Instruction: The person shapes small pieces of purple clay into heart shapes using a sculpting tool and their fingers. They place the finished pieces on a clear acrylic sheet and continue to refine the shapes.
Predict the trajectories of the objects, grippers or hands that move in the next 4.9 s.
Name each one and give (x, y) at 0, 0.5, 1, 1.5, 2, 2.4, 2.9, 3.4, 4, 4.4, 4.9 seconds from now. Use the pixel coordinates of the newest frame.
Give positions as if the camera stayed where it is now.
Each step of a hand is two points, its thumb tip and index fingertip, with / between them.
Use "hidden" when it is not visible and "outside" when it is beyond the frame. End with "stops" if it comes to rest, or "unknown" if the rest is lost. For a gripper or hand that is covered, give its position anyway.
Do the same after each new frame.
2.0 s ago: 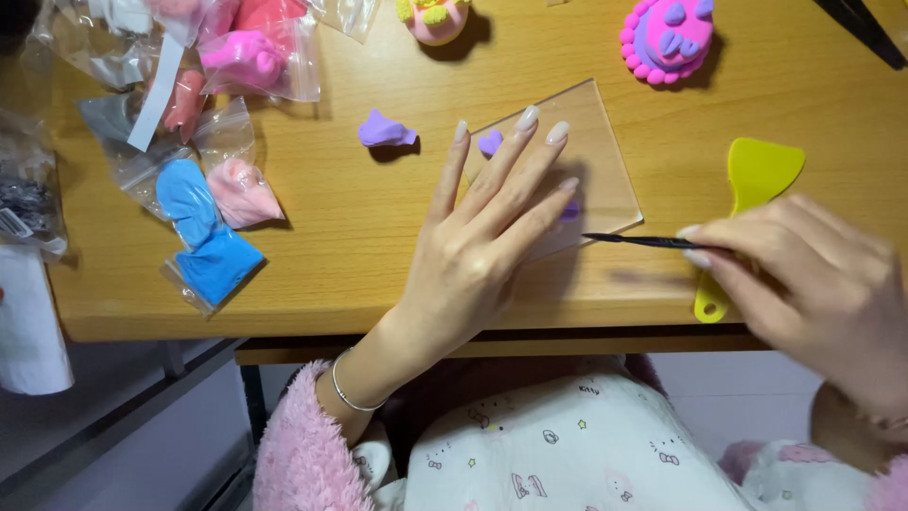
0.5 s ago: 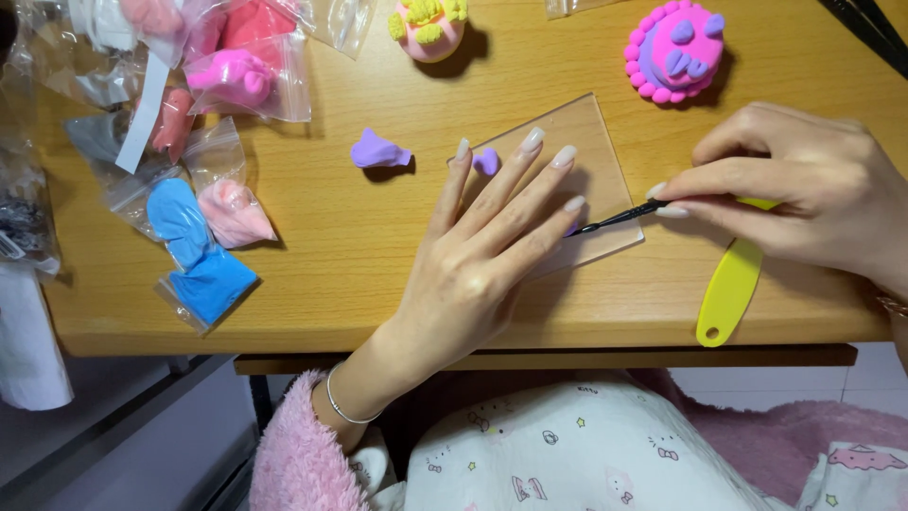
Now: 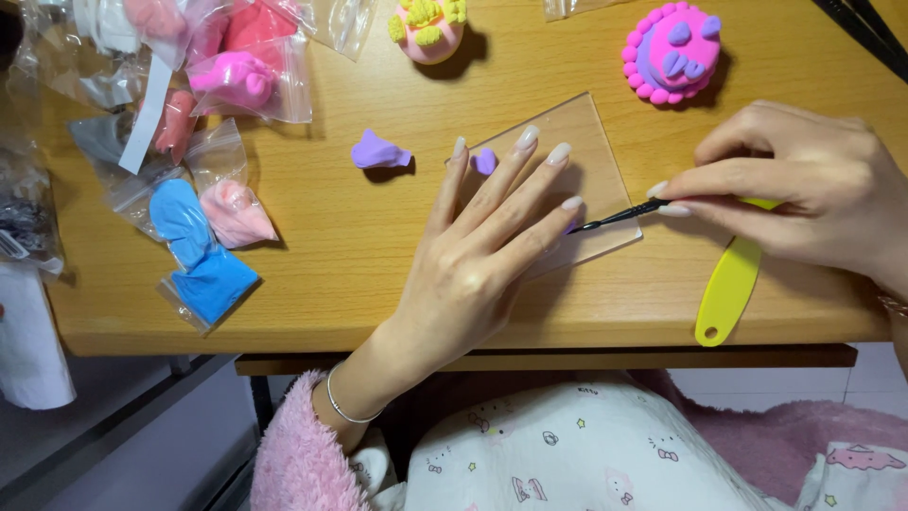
black sculpting tool: (670, 202) (668, 197) (673, 204) (698, 199) (703, 187) (804, 145) (666, 208) (614, 205) (647, 328) (688, 219) (869, 260)
small purple clay heart: (572, 226) (572, 226) (572, 226) (572, 226) (572, 226) (572, 226) (572, 226) (563, 181) (591, 240) (556, 214) (539, 215)
left hand: (525, 228)/(575, 203) (517, 226)/(575, 202) (533, 233)/(573, 211) (545, 224)/(577, 194) (533, 195)/(581, 163) (511, 239)/(522, 197) (513, 254)/(525, 211) (435, 310)/(455, 254) (553, 269)/(584, 239) (551, 242)/(564, 217) (541, 256)/(548, 209)
right hand: (664, 211)/(660, 186) (663, 205)/(658, 179) (675, 204)/(666, 189) (696, 197)/(686, 176) (709, 185)/(705, 161) (801, 142)/(801, 125) (633, 222)/(610, 171) (580, 203)/(554, 183) (604, 285)/(588, 256) (638, 273)/(636, 140) outside/(849, 241)

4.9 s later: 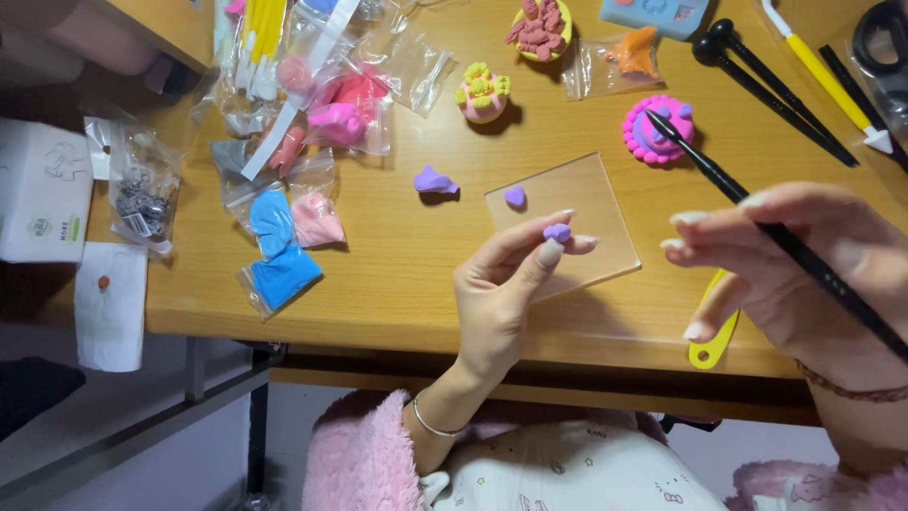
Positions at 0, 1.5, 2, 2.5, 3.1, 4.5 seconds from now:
black sculpting tool: (773, 230) (661, 361) (886, 322) (631, 345) (627, 351) (597, 341)
small purple clay heart: (558, 233) (565, 265) (558, 255) (571, 270) (576, 272) (552, 267)
left hand: (559, 248)/(565, 218) (572, 283)/(575, 252) (556, 264)/(562, 239) (576, 283)/(573, 257) (569, 284)/(577, 264) (562, 270)/(566, 249)
right hand: (828, 244)/(757, 215) (658, 386)/(649, 360) outside/(886, 291) (613, 355)/(629, 298) (609, 357)/(622, 307) (586, 345)/(592, 305)

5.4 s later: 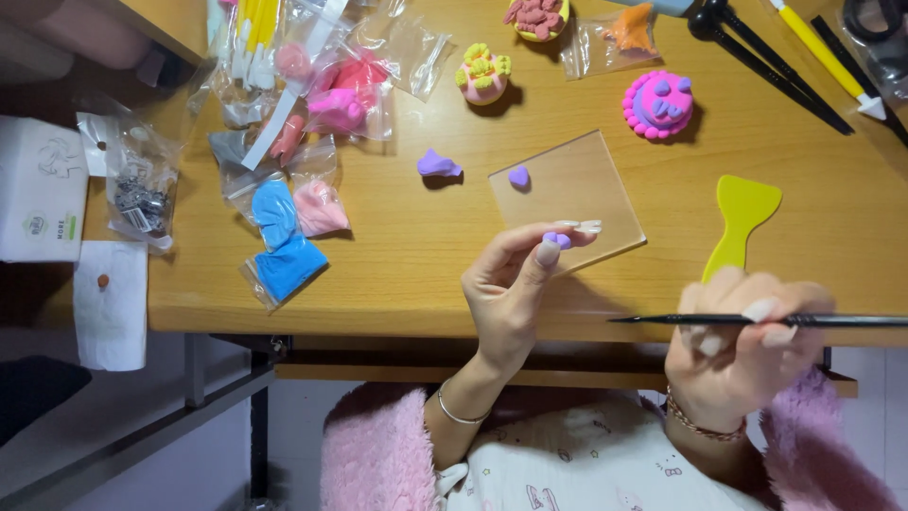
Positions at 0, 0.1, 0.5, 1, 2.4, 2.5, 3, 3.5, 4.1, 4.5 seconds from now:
black sculpting tool: (752, 319) (722, 326) (616, 319) (591, 323) (576, 321) (574, 319) (573, 318) (607, 316) (647, 307) (766, 288)
small purple clay heart: (558, 240) (555, 240) (539, 237) (530, 235) (518, 233) (517, 233) (513, 225) (513, 228) (546, 221) (551, 254)
left hand: (555, 246)/(567, 234) (553, 246)/(564, 234) (537, 245)/(545, 231) (533, 247)/(537, 225) (516, 242)/(520, 215) (517, 243)/(513, 211) (510, 235)/(506, 205) (509, 238)/(509, 208) (502, 239)/(554, 200) (546, 266)/(569, 226)
right hand: (763, 336)/(754, 320) (731, 348)/(757, 335) (615, 334)/(611, 329) (587, 333)/(604, 338) (559, 329)/(577, 332) (557, 328)/(575, 331) (557, 323)/(576, 328) (598, 324)/(594, 329) (635, 299)/(619, 308) (755, 358)/(681, 299)

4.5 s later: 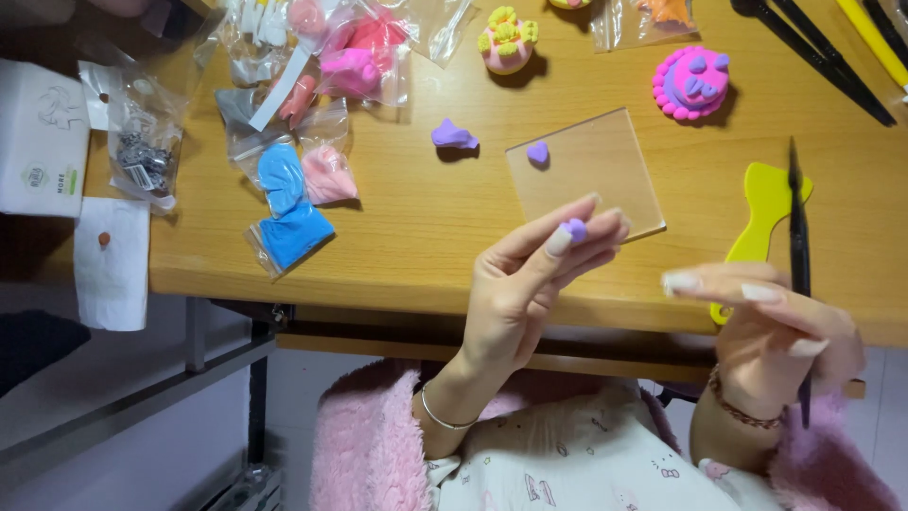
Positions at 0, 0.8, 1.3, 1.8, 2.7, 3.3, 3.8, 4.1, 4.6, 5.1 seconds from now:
black sculpting tool: (800, 277) (710, 242) (691, 248) (688, 255) (690, 239) (704, 231) (684, 116) (626, 105) (620, 98) (633, 103)
small purple clay heart: (573, 230) (626, 300) (634, 304) (636, 303) (622, 289) (600, 276) (600, 159) (562, 138) stops
left hand: (568, 242)/(593, 202) (613, 301)/(624, 295) (618, 303)/(624, 305) (621, 305)/(627, 305) (603, 284)/(618, 287) (589, 279)/(596, 270) (529, 244)/(520, 196) (528, 236)/(520, 192) (531, 228)/(519, 190) (535, 226)/(518, 191)
right hand: (785, 348)/(703, 286) (630, 324)/(646, 306) (632, 332)/(647, 320) (643, 333)/(642, 316) (621, 299)/(617, 276) (600, 274)/(599, 254) (609, 165)/(600, 146) (564, 144)/(565, 125) (563, 138)/(556, 111) (572, 151)/(569, 110)

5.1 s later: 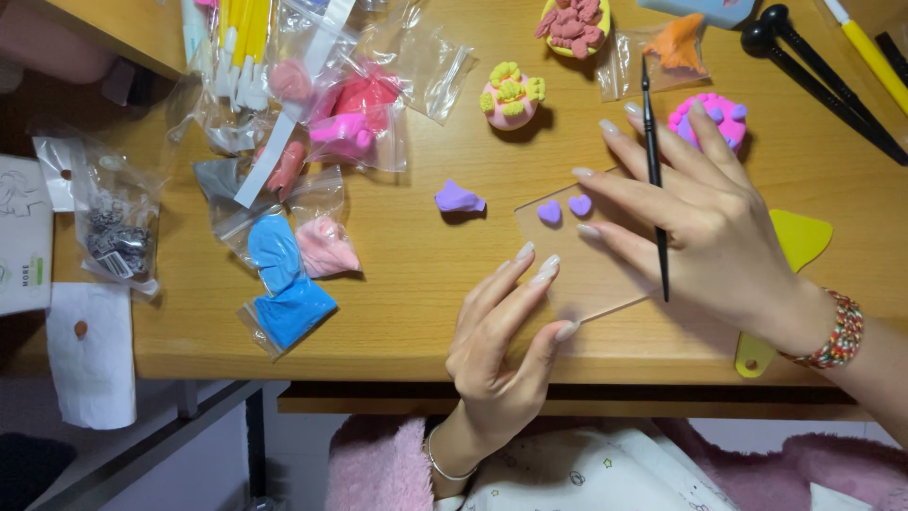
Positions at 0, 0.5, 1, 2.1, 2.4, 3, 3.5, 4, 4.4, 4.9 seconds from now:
black sculpting tool: (655, 175) (655, 154) (646, 154) (670, 176) (690, 242) (739, 379) (626, 274) (691, 325) (632, 290) (627, 279)
left hand: (564, 321)/(543, 284) (561, 323)/(543, 284) (558, 325)/(543, 284) (555, 324)/(539, 283) (561, 320)/(569, 280) (600, 373)/(611, 326) (581, 346)/(591, 316) (586, 359)/(543, 301) (571, 324)/(539, 278) (559, 319)/(536, 273)
right hand: (590, 221)/(586, 181) (578, 219)/(603, 209) (582, 209)/(589, 206) (610, 222)/(611, 215) (699, 316)/(656, 231) (664, 392)/(638, 352) (635, 344)/(622, 337) (701, 325)/(692, 302) (627, 291)/(627, 260) (621, 286)/(620, 253)

